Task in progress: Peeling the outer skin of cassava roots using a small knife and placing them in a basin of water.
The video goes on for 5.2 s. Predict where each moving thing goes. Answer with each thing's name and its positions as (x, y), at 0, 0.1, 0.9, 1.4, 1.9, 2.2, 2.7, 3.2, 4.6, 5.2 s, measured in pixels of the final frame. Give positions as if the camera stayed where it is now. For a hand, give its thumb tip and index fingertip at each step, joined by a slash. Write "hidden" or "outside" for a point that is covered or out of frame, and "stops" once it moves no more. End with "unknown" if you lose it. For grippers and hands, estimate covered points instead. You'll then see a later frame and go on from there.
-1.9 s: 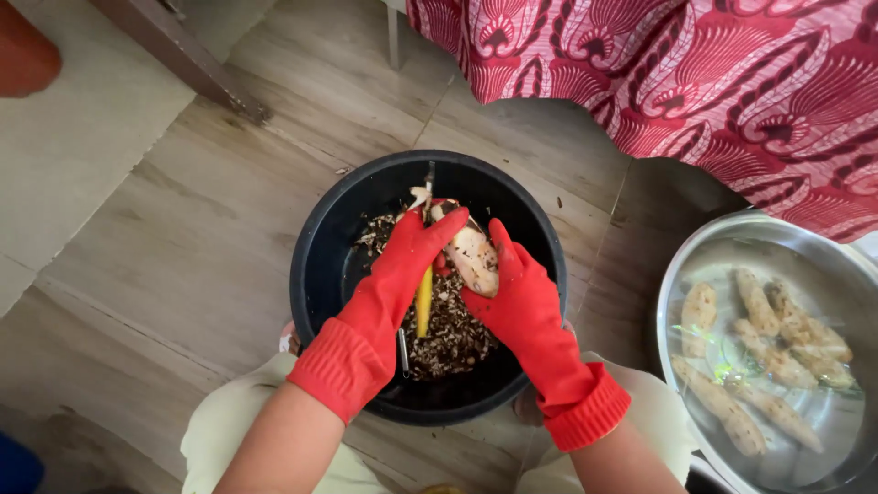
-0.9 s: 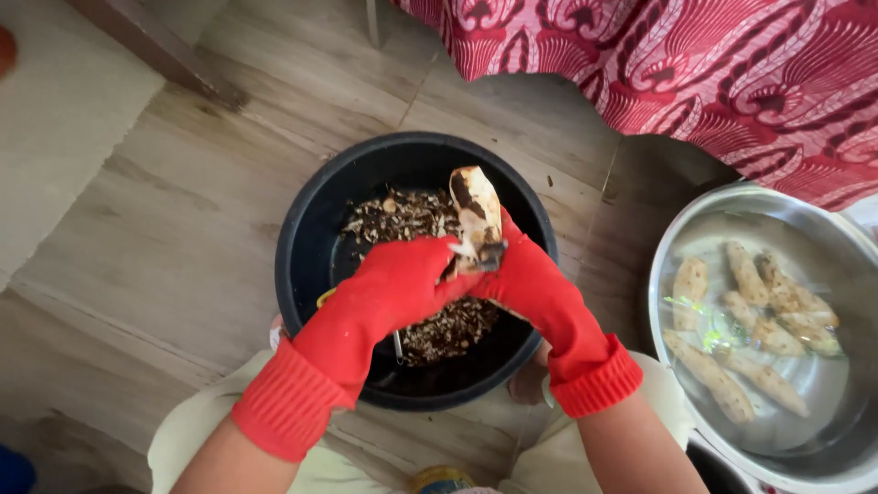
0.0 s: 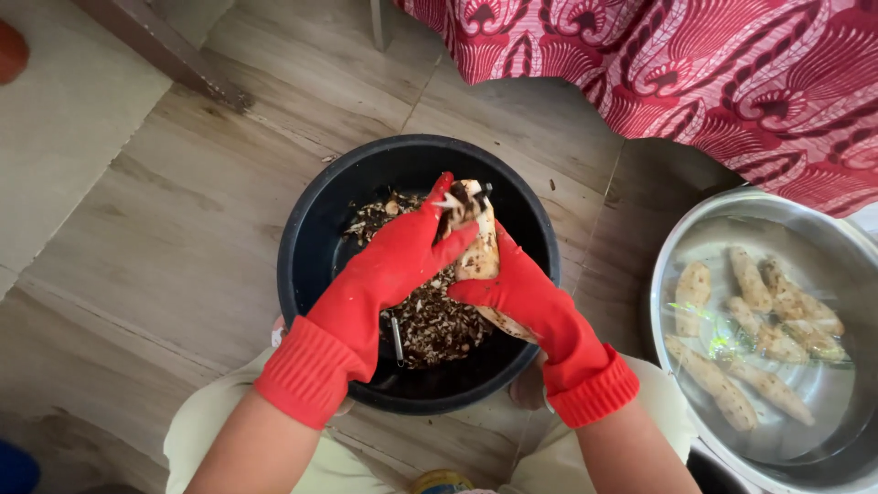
peeled white cassava root: (479, 263) (479, 263) (478, 279) (469, 282) (465, 269) (469, 265) (474, 267) (468, 255) (486, 241) (509, 232)
yellow-handled peeler knife: (450, 222) (450, 224) (437, 238) (436, 227) (437, 228) (417, 230) (428, 233) (428, 230) (437, 225) (476, 270)
left hand: (474, 231)/(446, 180) (473, 240)/(441, 178) (452, 252)/(434, 178) (451, 235)/(439, 188) (455, 233)/(433, 194) (445, 213)/(442, 194) (455, 234)/(440, 196) (447, 228)/(426, 193) (456, 232)/(435, 201) (493, 286)/(478, 245)
right hand: (415, 304)/(458, 209) (417, 304)/(459, 208) (418, 307)/(433, 224) (408, 323)/(433, 227) (427, 324)/(467, 223) (430, 324)/(468, 222) (425, 324)/(454, 224) (437, 316)/(473, 212) (431, 249)/(458, 204) (515, 190)/(488, 199)

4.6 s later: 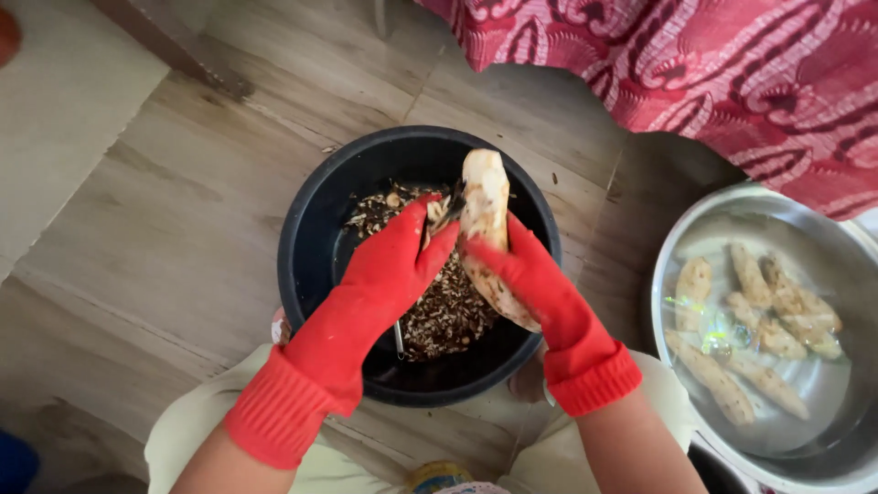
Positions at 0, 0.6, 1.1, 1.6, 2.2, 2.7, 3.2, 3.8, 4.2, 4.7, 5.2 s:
peeled white cassava root: (486, 240) (509, 232) (497, 238) (503, 242) (518, 245) (521, 243) (532, 240) (533, 192) (541, 196) stops
yellow-handled peeler knife: (436, 224) (476, 269) (451, 221) (464, 223) (485, 245) (493, 290) (502, 282) (511, 257) (501, 271) (508, 248) (513, 246)
left hand: (455, 231)/(435, 200) (493, 286)/(477, 244) (470, 221)/(464, 221) (489, 217)/(470, 210) (503, 253)/(483, 223) (503, 307)/(494, 244) (516, 300)/(511, 242) (535, 277)/(506, 195) (525, 290)/(510, 252) (538, 258)/(526, 234) (539, 265)/(530, 237)
right hand: (431, 248)/(458, 204) (516, 190)/(488, 199) (524, 196)/(470, 219) (520, 194)/(488, 196) (551, 173)/(512, 197) (550, 185)/(501, 206) (562, 179)/(515, 192) (582, 177)/(526, 179) (575, 153)/(519, 177) (560, 146)/(501, 193) (584, 159)/(507, 185)

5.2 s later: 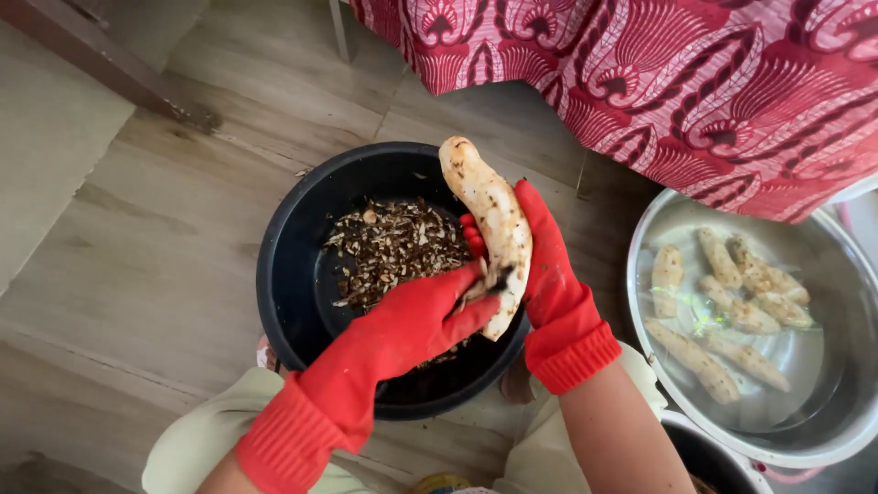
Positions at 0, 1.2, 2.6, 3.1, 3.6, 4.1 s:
peeled white cassava root: (503, 233) (490, 266) (510, 227) (496, 224) (506, 226) (501, 236)
yellow-handled peeler knife: (473, 292) (408, 201) (425, 221) (465, 259) (477, 287) (473, 294)
left hand: (497, 313)/(491, 279) (419, 198)/(409, 209) (448, 234)/(445, 210) (489, 270)/(472, 260) (517, 297)/(492, 282) (508, 300)/(485, 285)
right hand: (540, 191)/(470, 218) (487, 212)/(450, 241) (538, 184)/(465, 195) (524, 201)/(459, 191) (545, 206)/(481, 178) (542, 210)/(474, 184)

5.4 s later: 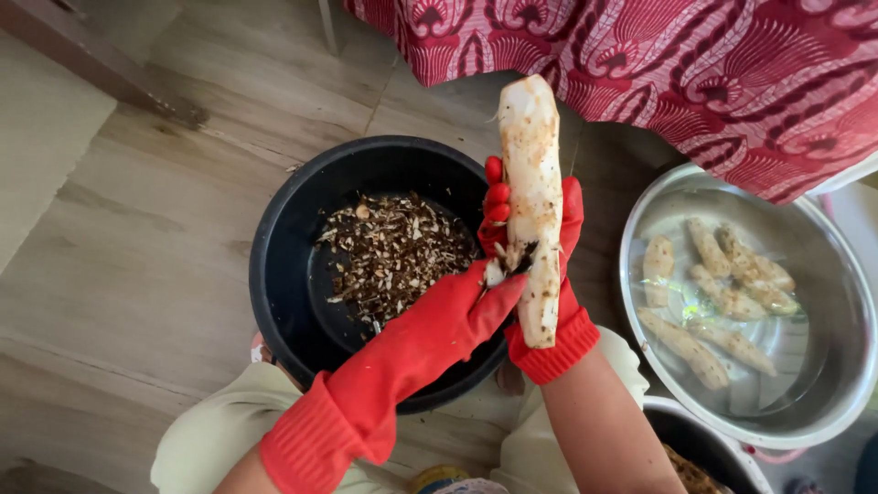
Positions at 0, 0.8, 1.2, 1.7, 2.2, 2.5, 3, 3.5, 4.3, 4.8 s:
peeled white cassava root: (535, 209) (535, 212) (519, 212) (488, 226) (479, 239) (508, 220) (656, 308) (709, 376) stops
yellow-handled peeler knife: (499, 268) (479, 278) (485, 319) (464, 268) (444, 236) (373, 243) (376, 280) (374, 340) (366, 343) (393, 334)
left hand: (540, 286)/(523, 281) (504, 279)/(503, 332) (516, 337)/(502, 294) (495, 277)/(465, 250) (469, 243)/(445, 253) (389, 185)/(388, 201) (395, 231)/(394, 235) (371, 291)/(388, 298) (374, 311)/(364, 313) (395, 298)/(390, 301)
right hand: (575, 185)/(506, 158) (574, 186)/(502, 158) (553, 177)/(480, 165) (508, 188)/(457, 187) (493, 183)/(453, 194) (524, 170)/(490, 174) (672, 304)/(673, 294) (710, 392)/(691, 387) unknown

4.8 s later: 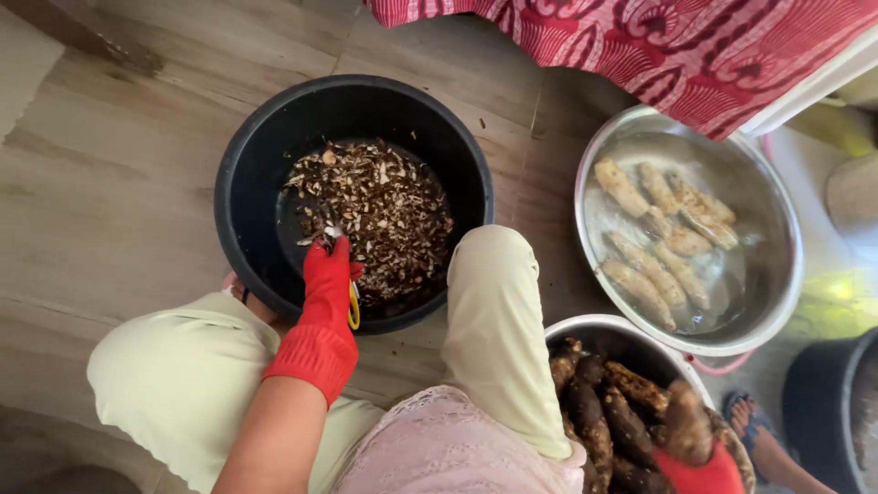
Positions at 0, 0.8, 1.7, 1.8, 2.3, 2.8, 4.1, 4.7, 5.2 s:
yellow-handled peeler knife: (344, 274) (328, 245) (313, 224) (296, 217) (281, 199) (272, 200) (335, 247) (361, 185) (349, 165)
brown unpeeled cassava root: (687, 423) (534, 123) (412, 109) (407, 109) (404, 116) (382, 110) (403, 122) (362, 113) (363, 123)
left hand: (342, 240)/(338, 245) (326, 210)/(329, 212) (312, 164)/(336, 180) (288, 154)/(315, 163) (263, 142)/(285, 152) (253, 141)/(265, 165) (282, 184)/(279, 178) (366, 196)/(364, 173) (356, 176)/(356, 150)
right hand: (659, 444)/(685, 430) (583, 118)/(572, 74) (485, 100)/(455, 81) (484, 104)/(448, 88) (487, 111)/(450, 103) (465, 100)/(416, 85) (410, 149)/(395, 169) (368, 189)/(373, 159) (363, 200)/(369, 167)

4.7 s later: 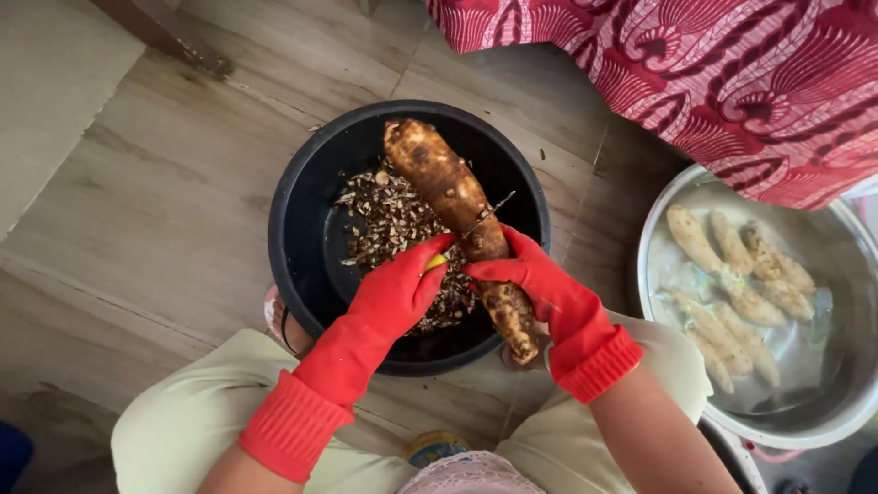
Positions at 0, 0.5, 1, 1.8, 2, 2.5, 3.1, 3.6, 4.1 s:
yellow-handled peeler knife: (449, 251) (442, 243) (436, 261) (441, 203) (469, 200) (487, 186) (498, 185) (509, 184) (501, 166)
brown unpeeled cassava root: (476, 233) (474, 241) (466, 258) (494, 246) (507, 211) (517, 181) (513, 184) (513, 171) (512, 176)
left hand: (452, 267)/(454, 235) (447, 260)/(453, 225) (439, 267)/(430, 253) (437, 216)/(439, 214) (467, 215)/(467, 208) (513, 223)/(502, 126) (524, 219)/(510, 129) (516, 200)/(524, 146) (510, 196)/(516, 124)
right hand: (458, 276)/(467, 226) (449, 284)/(461, 231) (444, 294)/(455, 244) (485, 200)/(466, 181) (515, 159)/(477, 166) (536, 138)/(503, 145) (530, 133)/(505, 139) (529, 135)/(499, 150) (532, 141)/(494, 148)

